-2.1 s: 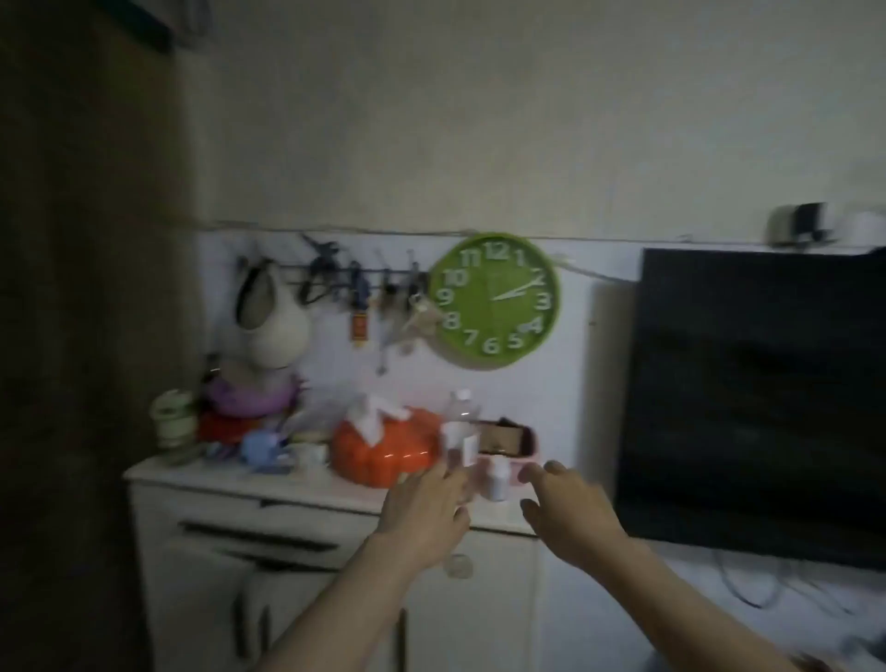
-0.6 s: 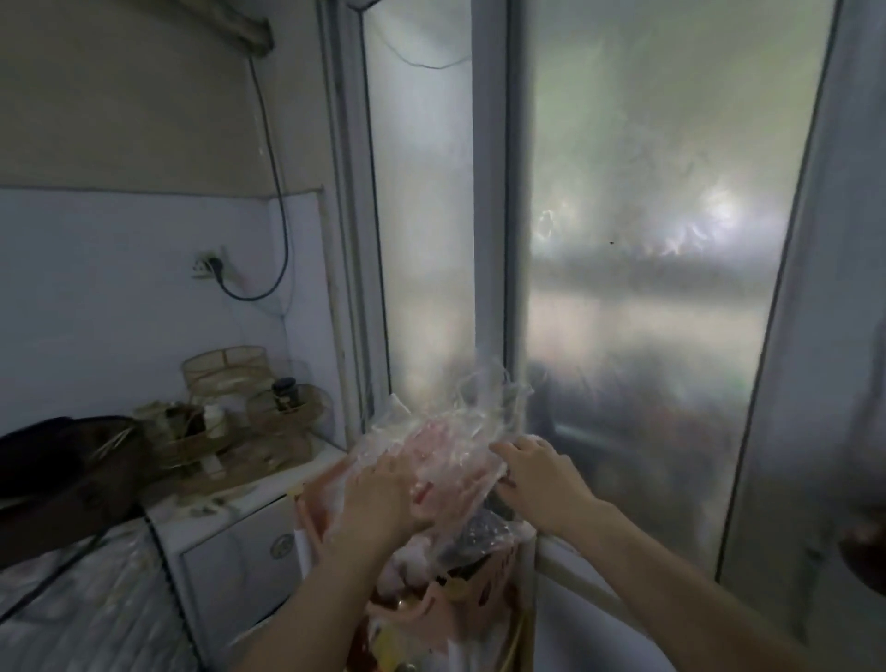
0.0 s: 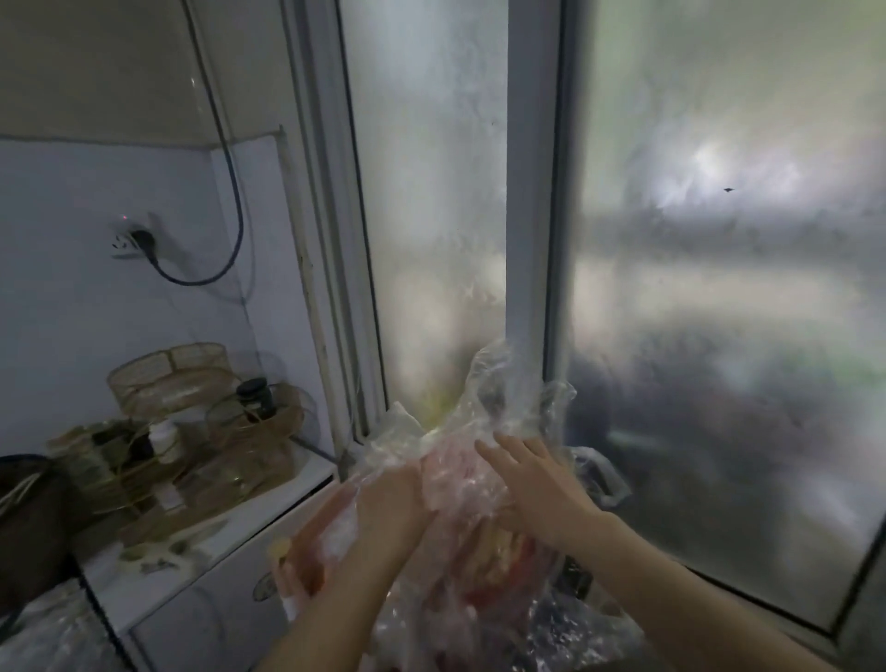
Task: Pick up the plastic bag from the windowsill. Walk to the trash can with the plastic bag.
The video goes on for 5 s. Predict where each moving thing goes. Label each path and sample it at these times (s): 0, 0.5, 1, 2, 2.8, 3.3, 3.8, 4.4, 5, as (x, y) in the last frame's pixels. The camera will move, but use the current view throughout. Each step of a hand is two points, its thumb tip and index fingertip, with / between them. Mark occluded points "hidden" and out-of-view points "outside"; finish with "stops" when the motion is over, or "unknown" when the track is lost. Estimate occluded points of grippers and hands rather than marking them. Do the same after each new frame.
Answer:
clear plastic bag with red print: (454, 468) (470, 465) (791, 459) hidden hidden hidden hidden hidden hidden
left hand: (425, 483)/(421, 473) (483, 395)/(507, 394) outside unknown
right hand: (491, 511)/(476, 434) (506, 499)/(521, 407) (759, 475)/(745, 461) unknown

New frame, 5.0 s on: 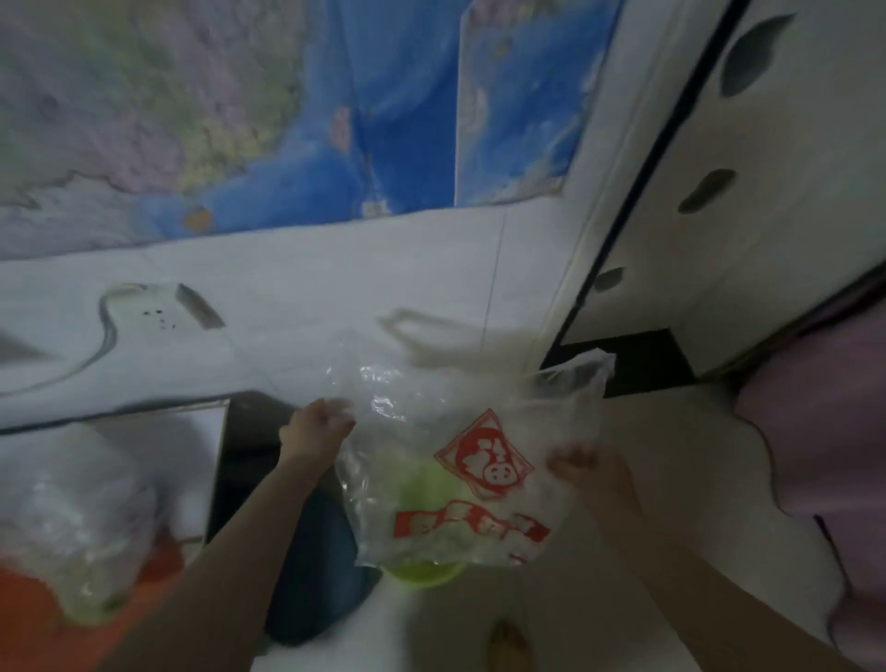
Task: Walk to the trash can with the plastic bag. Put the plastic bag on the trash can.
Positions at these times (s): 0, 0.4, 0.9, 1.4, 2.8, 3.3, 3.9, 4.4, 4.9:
clear plastic bag with red print: (461, 471) (428, 470) (398, 486) (418, 513) (415, 526) (420, 506) (422, 502) (421, 512) (423, 519)
left hand: (358, 414)/(344, 407) (364, 475)/(365, 462) (354, 504)/(366, 491) (382, 539)/(378, 532) (383, 537)/(358, 549) (352, 538)/(369, 512) (359, 495)/(368, 469) (369, 511)/(357, 489) (365, 514)/(375, 495)
right hand: (546, 464)/(551, 458) (481, 468)/(483, 462) (434, 476)/(436, 473) (457, 518)/(457, 515) (441, 497)/(443, 478) (467, 485)/(460, 457) (471, 505)/(461, 458) (469, 509)/(469, 480) (461, 478)/(450, 458)

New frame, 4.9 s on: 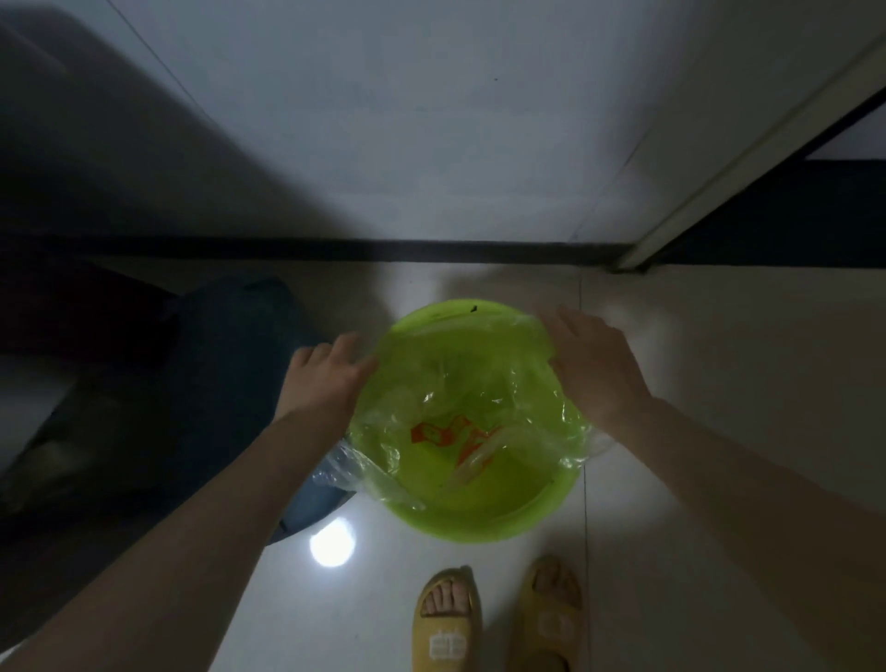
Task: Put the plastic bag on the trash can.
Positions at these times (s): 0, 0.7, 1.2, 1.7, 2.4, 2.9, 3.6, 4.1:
clear plastic bag with red print: (464, 416) (465, 387) (452, 386) (474, 433) (474, 440) (475, 437) (494, 442) (495, 449)
left hand: (350, 383)/(376, 352) (370, 341)/(374, 338) (415, 458)/(411, 406) (390, 576)/(396, 549) (364, 576)/(380, 538) (417, 429)/(363, 388) (436, 454)/(370, 383) (421, 476)/(355, 399)
right hand: (557, 354)/(542, 308) (546, 332)/(536, 334) (524, 432)/(525, 367) (591, 538)/(552, 528) (584, 577)/(546, 540) (590, 430)/(592, 427) (580, 431)/(619, 370) (583, 441)/(626, 380)

